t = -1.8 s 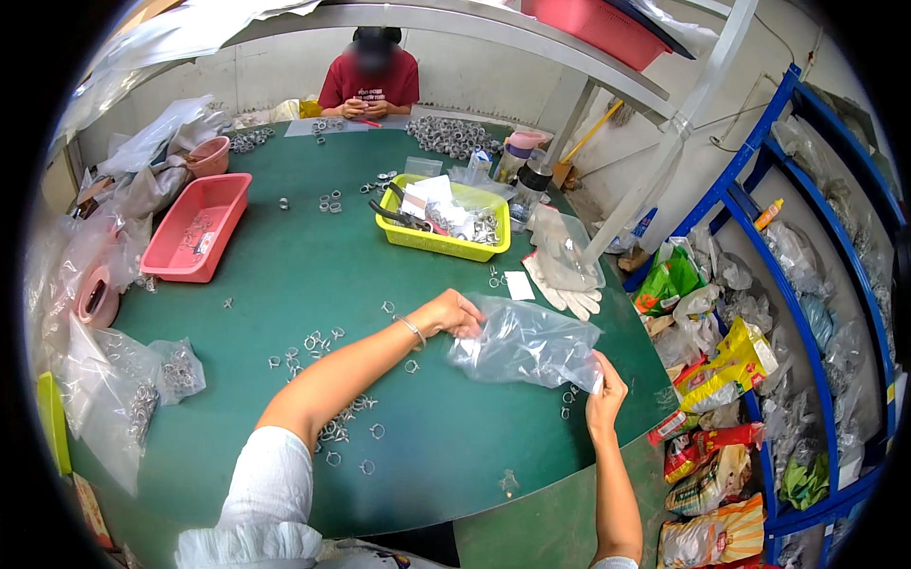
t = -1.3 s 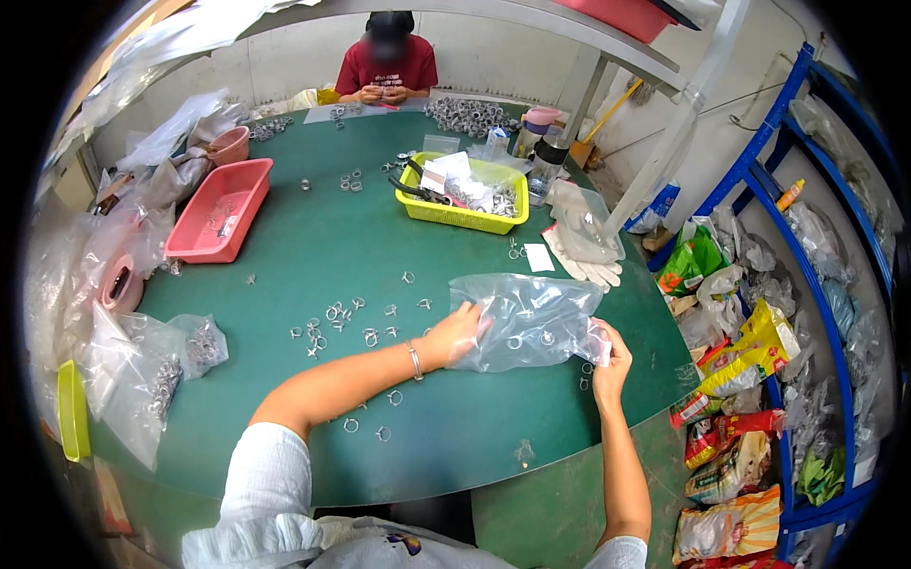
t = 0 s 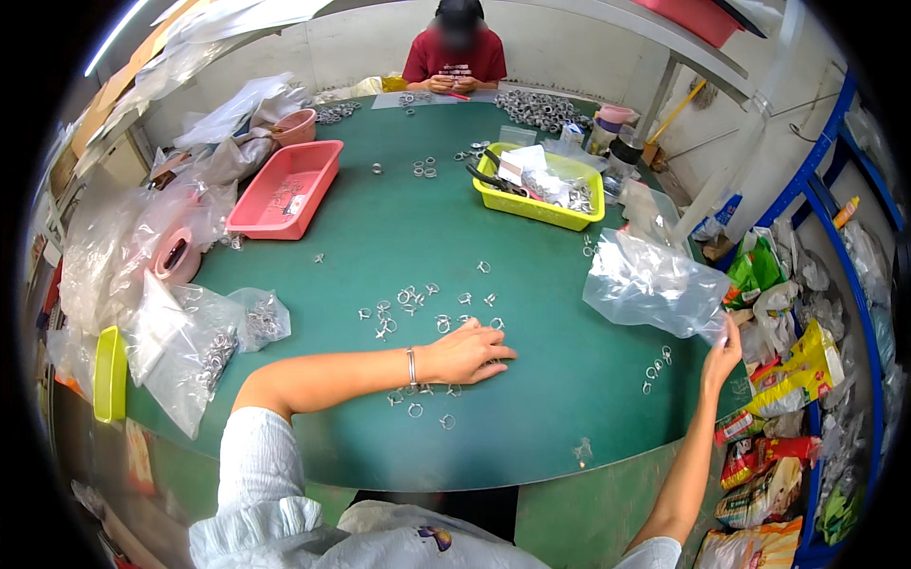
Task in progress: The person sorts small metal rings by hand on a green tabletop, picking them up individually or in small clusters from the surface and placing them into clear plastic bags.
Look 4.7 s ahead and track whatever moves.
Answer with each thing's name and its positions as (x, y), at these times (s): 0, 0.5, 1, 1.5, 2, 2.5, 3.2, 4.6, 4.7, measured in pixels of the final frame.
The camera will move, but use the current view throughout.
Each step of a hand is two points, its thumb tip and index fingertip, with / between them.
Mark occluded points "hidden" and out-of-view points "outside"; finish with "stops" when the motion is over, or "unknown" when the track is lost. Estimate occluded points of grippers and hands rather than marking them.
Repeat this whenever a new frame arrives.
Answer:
large empty clear plastic bag: (655, 289) (637, 299) stops
bunch of metal clasp rings: (430, 381) (426, 362) stops
single small metal ring: (317, 259) (317, 259) (317, 259) (307, 263) (325, 294) (350, 332) (350, 332) hidden hidden
small cluster of metal rings: (588, 246) (588, 246) (594, 243) (590, 237) (537, 278) (430, 358) hidden hidden hidden
left hand: (498, 369)/(507, 357) (493, 325)/(504, 308) (367, 262)/(361, 237) (348, 265)/(331, 241) (352, 273)/(339, 260) (404, 349)/(430, 346) (198, 264)/(202, 248) (367, 340)/(362, 306) (383, 326)/(380, 296)
right hand: (724, 328)/(723, 315) (593, 262)/(592, 246) (595, 257)/(599, 250) (594, 247)/(595, 230) (572, 247)/(574, 250) (438, 335)/(431, 347) (446, 406)/(444, 396) (470, 356)/(477, 317) (446, 373)/(447, 336)

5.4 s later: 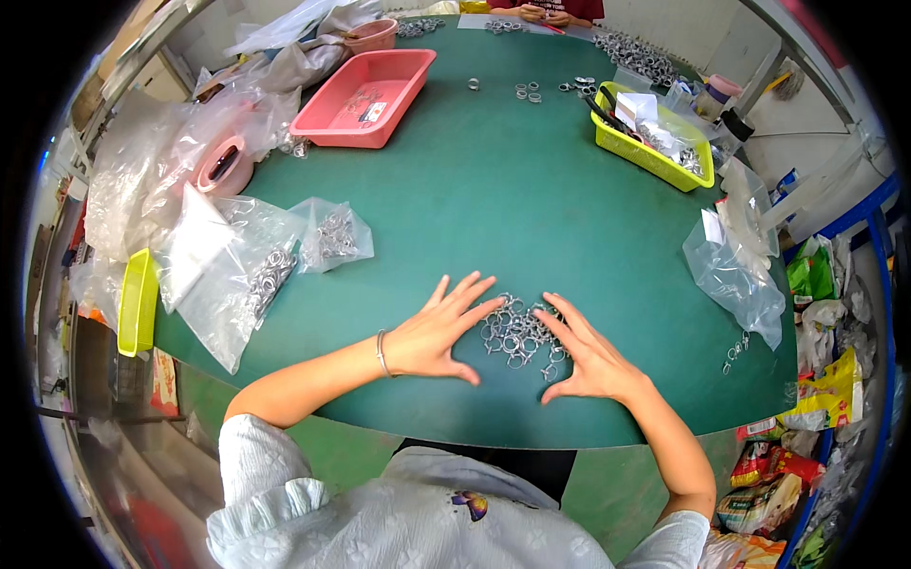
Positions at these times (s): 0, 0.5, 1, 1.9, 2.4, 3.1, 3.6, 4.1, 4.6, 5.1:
small clear bag of metal clasp rings: (333, 235) (333, 235) (333, 235) (333, 235) (349, 231) (529, 205) (520, 227) (520, 223) (529, 221) (516, 255)
bunch of metal clasp rings: (518, 331) (523, 346) (539, 296) (443, 323) (448, 317) (466, 272) (507, 231) hidden hidden hidden
left hand: (479, 378)/(501, 303) (509, 356)/(538, 311) (514, 267)/(524, 269) (452, 283)/(472, 276) (449, 288)/(473, 287) (464, 231)/(489, 225) (488, 189)/(498, 195) (519, 221)/(497, 189) (492, 239)/(512, 225) (450, 326)/(464, 321)
right hand: (545, 399)/(538, 314) (531, 353)/(531, 330) (578, 280)/(574, 274) (455, 311)/(449, 299) (382, 194)/(393, 194) (563, 212)/(563, 228) (549, 255)/(546, 263) (558, 243)/(548, 258) (567, 250)/(566, 261) (529, 344)/(536, 327)

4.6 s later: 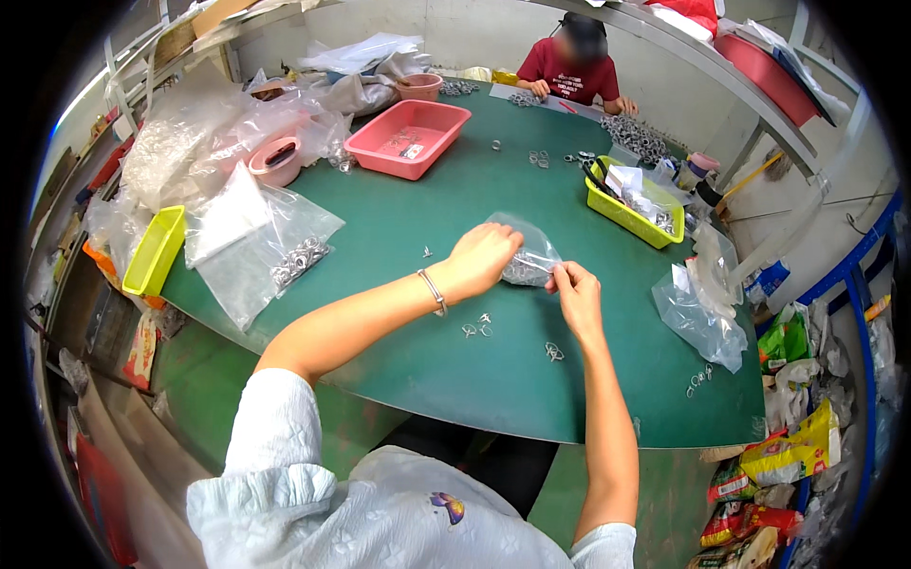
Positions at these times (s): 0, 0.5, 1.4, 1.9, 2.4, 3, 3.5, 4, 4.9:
small clear bag of metal clasp rings: (525, 253) (511, 281) (511, 281) (511, 281) (512, 274) (509, 271) (519, 295) (528, 300) (548, 323)
left hand: (497, 255)/(514, 246) (455, 314)/(469, 308) (465, 352)/(472, 336) (476, 340)/(484, 351) (483, 255)/(491, 256) (503, 276)/(498, 246) (510, 321)/(530, 288) (520, 297)/(522, 282) (543, 329)/(543, 323)
right hand: (553, 270)/(551, 281) (515, 350)/(521, 337) (476, 354)/(476, 337) (495, 334)/(491, 323) (499, 289)/(520, 285) (528, 280)/(522, 295) (546, 284)/(539, 302) (577, 284)/(571, 301) (503, 342)/(557, 296)

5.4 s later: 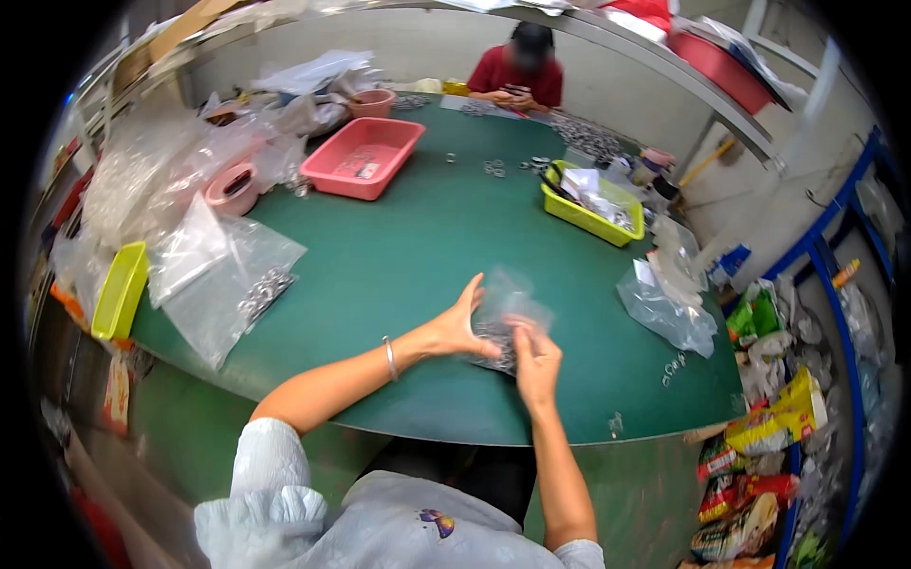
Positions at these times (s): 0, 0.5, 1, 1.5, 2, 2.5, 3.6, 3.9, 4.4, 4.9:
large empty clear plastic bag: (665, 309) (667, 310) (543, 230) (459, 253) (247, 110) (276, 137) stops
small clear bag of metal clasp rings: (505, 327) (475, 320) (486, 356) (476, 344) (476, 344) (477, 344) (481, 327) (480, 347) (476, 367) (430, 349)
left hand: (501, 349)/(479, 280) (464, 301)/(455, 305) (484, 370)/(476, 325) (402, 276)/(406, 238) (224, 126)/(222, 133) (303, 172)/(293, 157) (454, 286)/(473, 302) (451, 286)/(482, 299) (472, 414)/(465, 349) (441, 392)/(420, 341)
right hand: (516, 329)/(506, 325) (653, 313)/(664, 297) (551, 280)/(545, 267) (481, 289)/(472, 267) (533, 341)/(526, 292) (490, 363)/(498, 323) (490, 343)/(504, 304) (489, 339)/(487, 342) (504, 350)/(485, 357) (444, 396)/(449, 351)

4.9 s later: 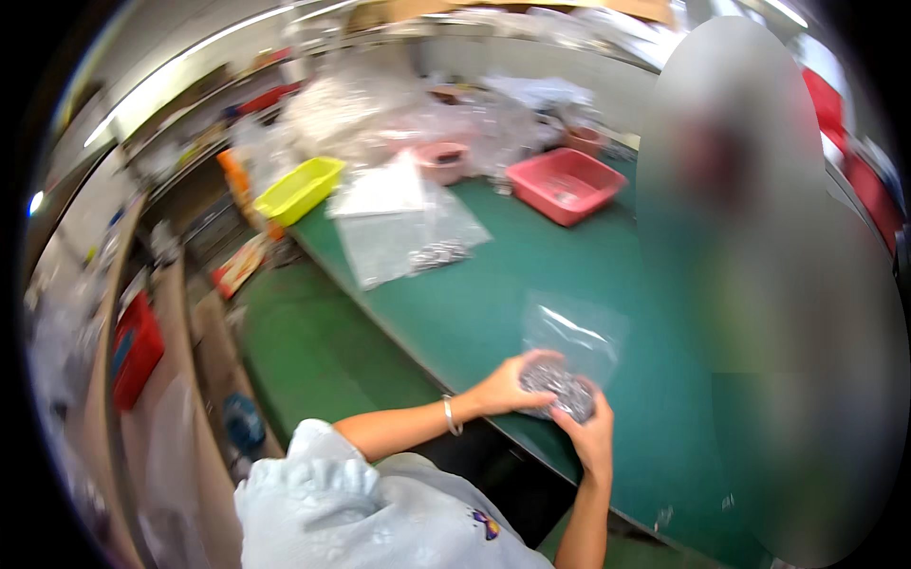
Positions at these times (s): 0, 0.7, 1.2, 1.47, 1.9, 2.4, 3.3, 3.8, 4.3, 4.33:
small clear bag of metal clasp rings: (565, 367) (417, 366) (157, 316) (56, 354) (76, 381) hidden hidden hidden hidden hidden
small clear bag for round metal rings: (434, 243) (434, 243) (434, 243) (434, 243) (434, 243) (434, 243) (521, 259) (628, 383) stops
bunch of round silver rings: (438, 255) (438, 255) (438, 255) (438, 255) (438, 255) (438, 255) (522, 276) (632, 412) (640, 390) (640, 390)
left hand: (554, 404)/(561, 356) (421, 430)/(406, 365) (162, 325)/(157, 324) (60, 355)/(48, 370) (90, 382)/(77, 393) (322, 280)/(310, 244) (516, 273)/(509, 262) (613, 390)/(604, 361) (608, 345)/(604, 333) (607, 345)/(604, 335)
right hand: (554, 410)/(579, 378) (449, 413)/(455, 373) (392, 406)/(387, 390) (398, 411)/(393, 400) (402, 418)/(400, 408) (418, 436)/(412, 424) (546, 458)/(555, 434) (664, 399)/(646, 387) (682, 368)/(674, 371) (683, 367)/(675, 370)

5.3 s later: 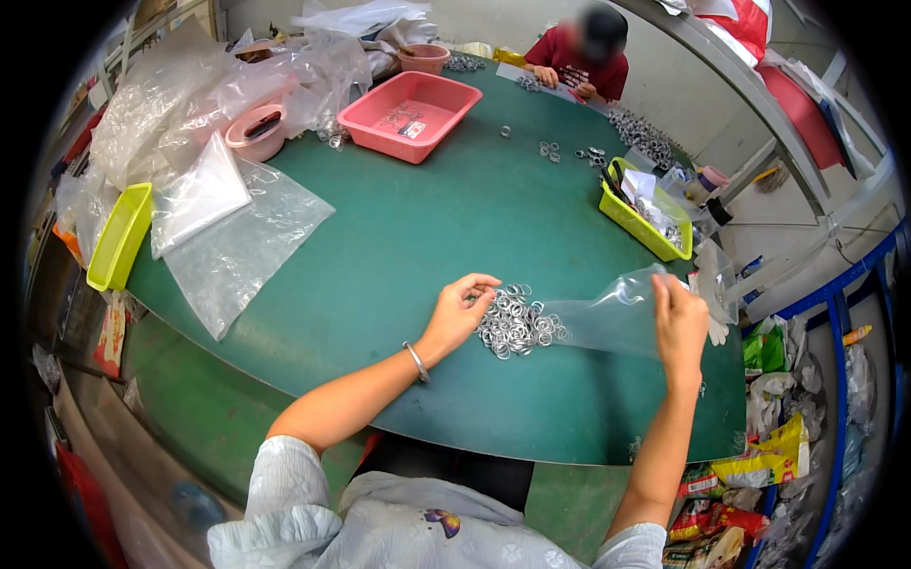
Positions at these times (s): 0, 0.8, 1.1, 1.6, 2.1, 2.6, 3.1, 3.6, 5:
small clear bag for round metal rings: (605, 316) (342, 210) (305, 250) stops
bunch of round silver rings: (517, 323) (506, 319) (511, 322) (532, 327) (528, 334) (521, 332) (509, 328) (505, 324) (493, 322)
left hand: (493, 296)/(498, 283) (307, 257)/(300, 246) (296, 283)/(246, 270) (492, 347)/(510, 322) (472, 322)/(486, 302) (467, 328)/(481, 304) (451, 334)/(474, 329) (470, 329)/(482, 318) (490, 352)/(499, 335)
right hand: (659, 278)/(663, 282) (496, 350)/(500, 314) (551, 343)/(555, 329) (509, 383)/(507, 345) (368, 514)/(341, 481) (510, 456)/(476, 415) (526, 387)/(522, 357) (512, 343)/(514, 327) (511, 337)/(515, 317)

